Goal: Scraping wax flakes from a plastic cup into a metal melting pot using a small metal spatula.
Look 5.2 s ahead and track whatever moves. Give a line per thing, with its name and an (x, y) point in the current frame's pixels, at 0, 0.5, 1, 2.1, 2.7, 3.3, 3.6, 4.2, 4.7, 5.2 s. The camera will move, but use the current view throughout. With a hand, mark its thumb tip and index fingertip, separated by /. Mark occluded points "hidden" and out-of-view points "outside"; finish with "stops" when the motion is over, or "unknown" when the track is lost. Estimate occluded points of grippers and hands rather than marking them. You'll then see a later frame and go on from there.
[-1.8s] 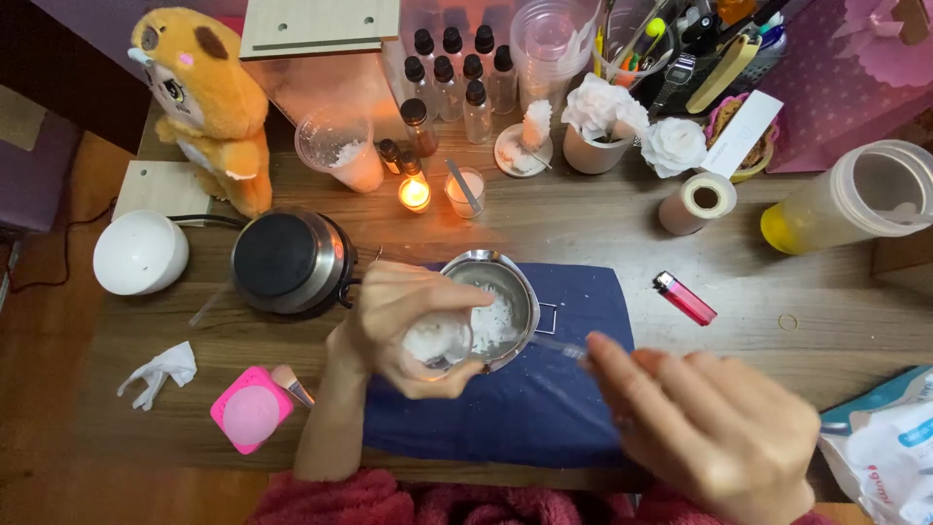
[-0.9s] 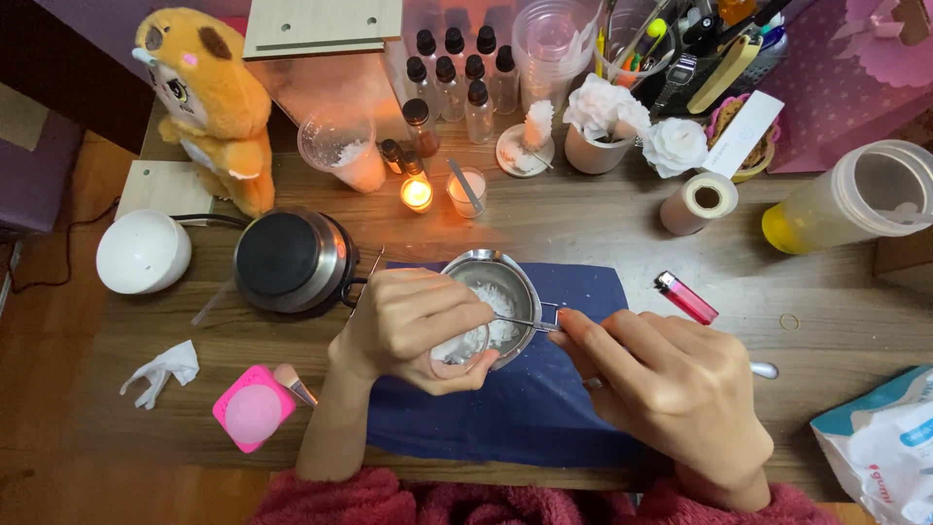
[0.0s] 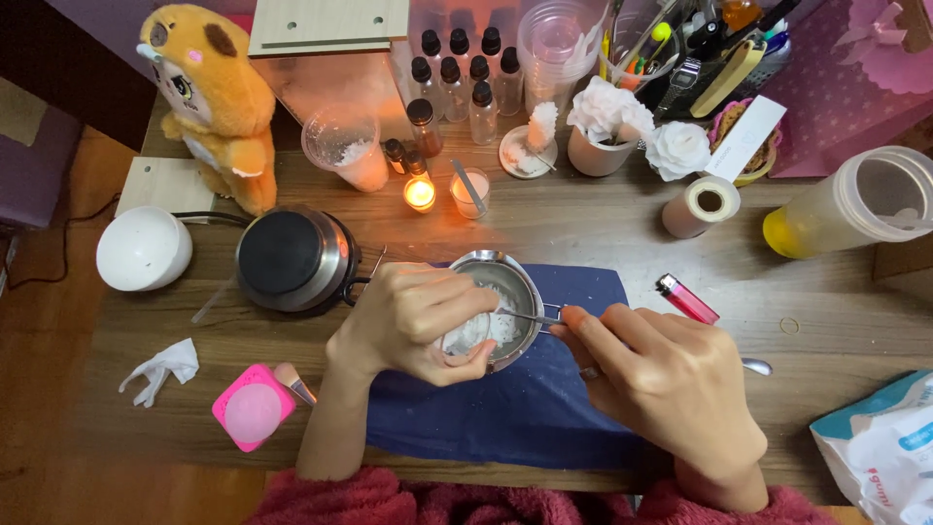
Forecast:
small clear cup of white wax: (462, 334) (455, 344) (456, 343) (464, 358) (476, 362) (480, 365) (490, 377) (476, 366) (479, 372) (473, 387)
small metal spatula: (627, 337) (638, 330) (643, 342) (606, 396) (613, 397) (614, 406) (611, 403) (616, 392) (613, 403) (597, 429)
left hand: (491, 333)/(484, 310) (489, 340)/(491, 313) (489, 336)/(503, 299) (515, 369)/(483, 329) (521, 382)/(491, 338) (519, 396)/(497, 352) (520, 408)/(513, 371) (517, 398)/(490, 351) (514, 408)/(485, 355) (502, 416)/(490, 375)
right hand: (565, 321)/(589, 341) (580, 311)/(599, 325) (575, 329)/(592, 326) (561, 380)/(537, 351) (559, 374)/(548, 351) (561, 390)/(548, 353) (545, 384)/(545, 358) (567, 390)/(555, 357) (556, 383)/(552, 358) (549, 408)/(536, 370)

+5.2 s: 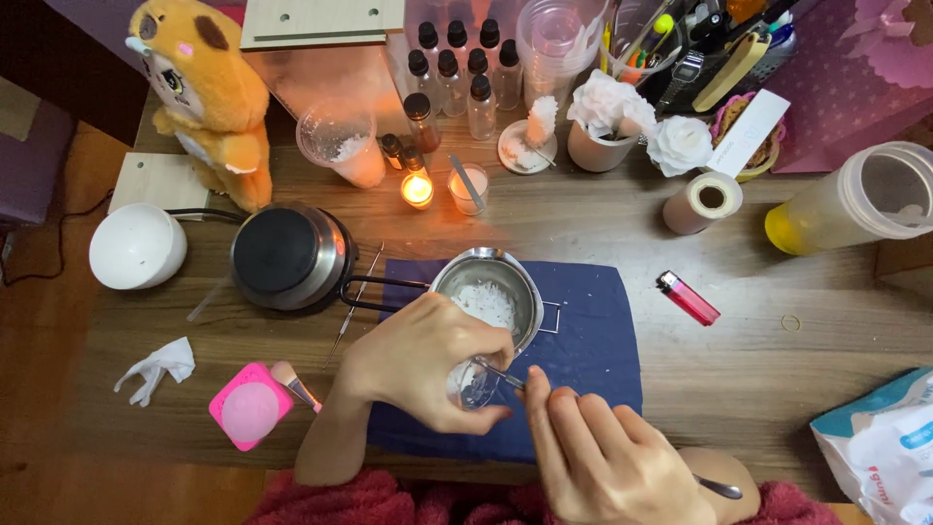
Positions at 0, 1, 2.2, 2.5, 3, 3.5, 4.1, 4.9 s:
small clear cup of white wax: (472, 382) (476, 339) (458, 330) (452, 320) (452, 320) (432, 276) (384, 290) (464, 324)
small metal spatula: (598, 424) (592, 367) (629, 374) (620, 375) (589, 334) (502, 322) (493, 336) (639, 330)
left hand: (501, 411)/(489, 370) (507, 405)/(498, 313) (472, 417)/(481, 297) (462, 399)/(477, 285) (451, 375)/(459, 285) (394, 216)/(415, 226) (320, 235)/(333, 247) (468, 271)/(472, 278)
right hand: (549, 404)/(535, 365) (550, 359)/(529, 330) (584, 353)/(569, 331) (579, 357)/(565, 331) (552, 323)/(549, 313) (487, 328)/(481, 309) (480, 340)/(453, 318) (609, 337)/(591, 322)

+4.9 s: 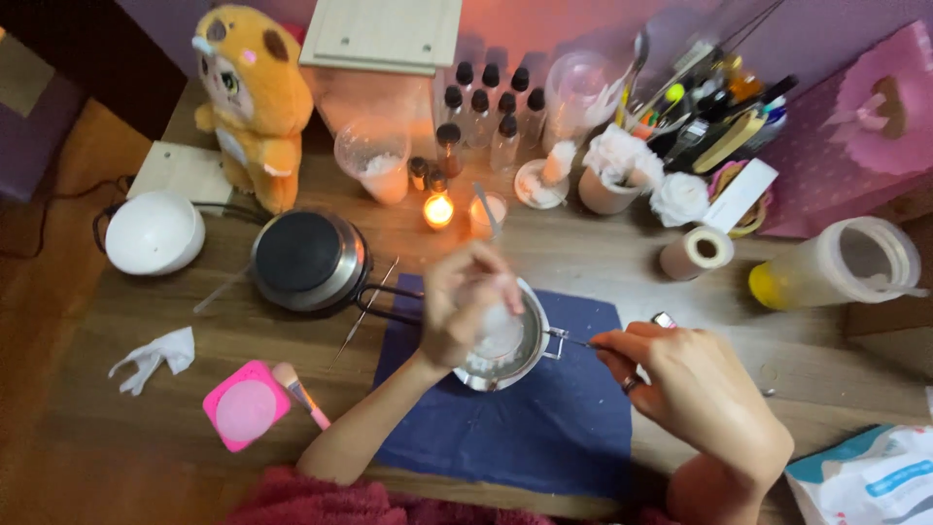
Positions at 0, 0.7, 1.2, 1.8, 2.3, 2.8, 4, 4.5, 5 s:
small clear cup of white wax: (493, 330) (440, 295) (420, 292) (431, 286) (429, 308) (454, 330) (429, 310) (436, 314) (436, 318)
small metal spatula: (641, 357) (492, 256) (483, 269) (494, 351) (491, 371) (498, 377) (475, 381) stops
left hand: (503, 281)/(504, 288) (433, 246)/(448, 241) (397, 249)/(417, 250) (402, 281)/(403, 230) (430, 317)/(400, 281) (432, 273)/(475, 278) (406, 311)/(432, 282) (417, 317)/(440, 284) (420, 328)/(435, 288)
right hand: (614, 361)/(597, 346) (471, 258)/(475, 246) (470, 273)/(468, 265) (503, 346)/(483, 327) (490, 370)/(472, 350) (495, 379)/(478, 360) (480, 386)/(464, 362) stops

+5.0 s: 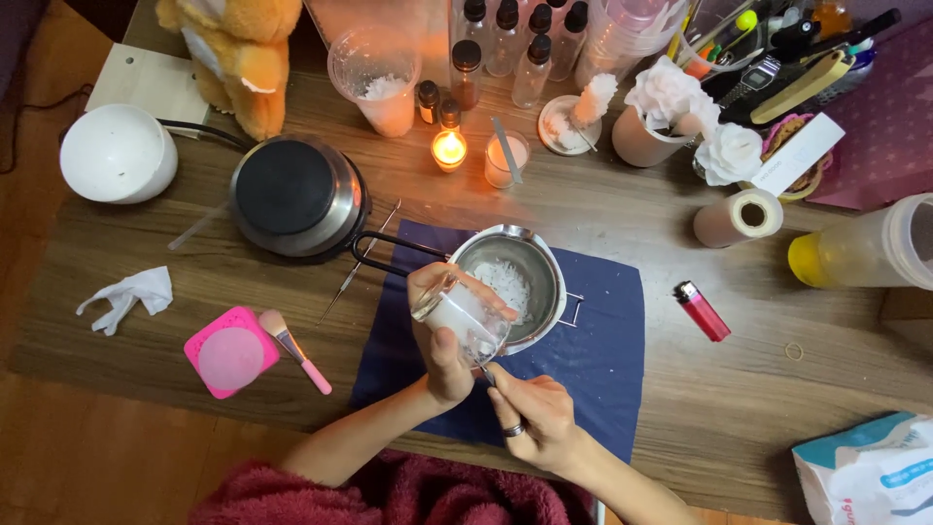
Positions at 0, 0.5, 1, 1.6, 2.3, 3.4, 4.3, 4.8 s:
small clear cup of white wax: (461, 318) (464, 319) (451, 317) (451, 317) (468, 311) (474, 313) (481, 319) (480, 324)
small metal spatula: (493, 379) (497, 380) (486, 374) (479, 376) (508, 362) (495, 371) stops
left hand: (443, 335)/(458, 277) (446, 333)/(457, 279) (429, 290)/(449, 280) (424, 288)/(440, 278) (431, 274)/(461, 272) (451, 280)/(463, 271) (470, 305)/(469, 288) (475, 311)/(467, 294)
right hand: (498, 391)/(486, 365) (500, 387)/(487, 361) (491, 380)/(476, 355) (483, 386)/(459, 365) (513, 360)/(484, 374) (495, 372)/(486, 350) (497, 375)/(477, 366) (499, 375)/(480, 372)

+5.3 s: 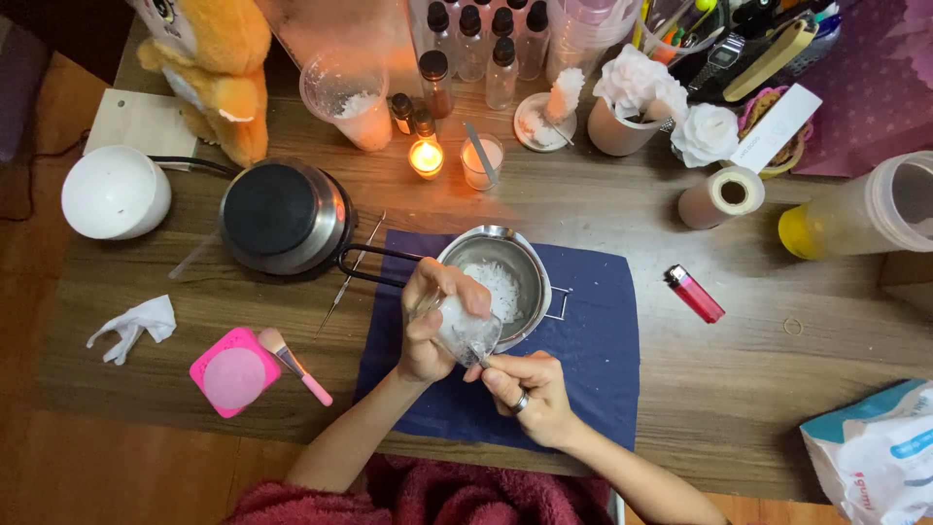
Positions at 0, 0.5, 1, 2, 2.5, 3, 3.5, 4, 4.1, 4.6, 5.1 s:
small clear cup of white wax: (461, 327) (466, 330) (471, 320) (455, 332) (448, 327) (453, 316) (450, 295) (433, 283) (439, 275) (426, 273) (413, 264)
small metal spatula: (491, 370) (494, 383) (501, 372) (501, 364) (497, 364) (504, 354) (509, 343) (558, 369) (526, 394) (493, 372) (544, 369)
left hand: (441, 311)/(448, 295) (439, 310)/(453, 295) (443, 304)/(453, 289) (436, 303)/(451, 299) (420, 298)/(437, 288) (412, 319)/(442, 269) (417, 285)/(416, 250) (391, 260)/(397, 241) (398, 266)/(403, 235) (380, 247)/(414, 222) (371, 242)/(407, 222)
right hand: (489, 374)/(469, 382) (489, 376)/(470, 396) (500, 359)/(483, 392) (493, 364)/(484, 350) (491, 360)/(482, 351) (498, 356)/(491, 342) (501, 340)/(497, 326) (536, 370)/(541, 356) (524, 388)/(512, 376) (492, 373)/(493, 371) (522, 365)/(510, 354)

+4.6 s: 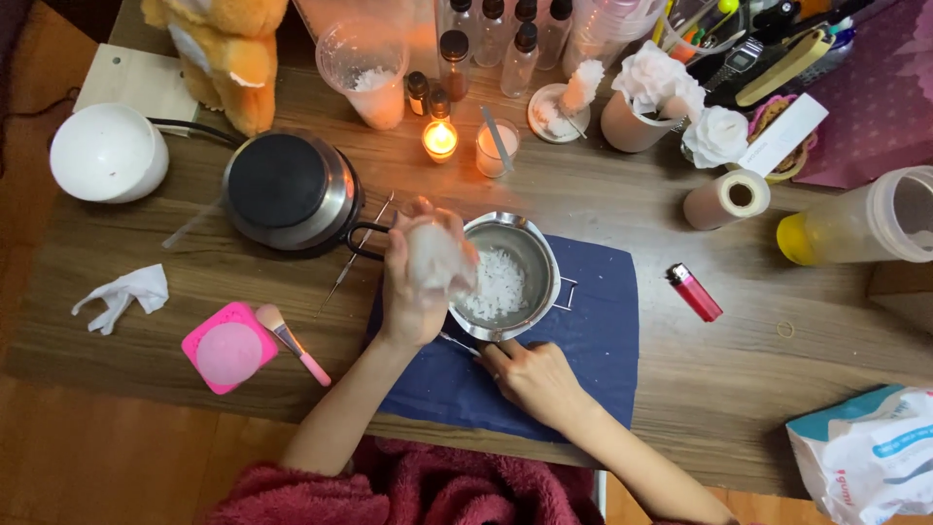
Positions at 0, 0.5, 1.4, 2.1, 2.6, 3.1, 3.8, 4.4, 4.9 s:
small clear cup of white wax: (437, 260) (423, 250) (480, 274) (480, 304) (476, 305) (483, 319) (476, 321) (484, 333) (486, 334)
small metal spatula: (493, 363) (555, 361) (663, 317) (637, 327) (613, 335) (619, 343) (612, 342) (619, 365) (617, 381)
left hand: (393, 230)/(427, 208) (383, 225)/(418, 207) (518, 314)/(471, 233) (515, 337)/(476, 272) (513, 303)/(478, 273) (521, 311)/(488, 285) (511, 309)/(480, 286) (523, 319)/(486, 294) (525, 325)/(488, 301)
right hand: (491, 364)/(492, 362) (534, 356)/(522, 344) (600, 289)/(588, 273) (580, 310)/(566, 297) (602, 320)/(547, 301) (597, 338)/(551, 314) (595, 332)/(547, 314) (585, 343)/(552, 325) (553, 335)/(552, 337)

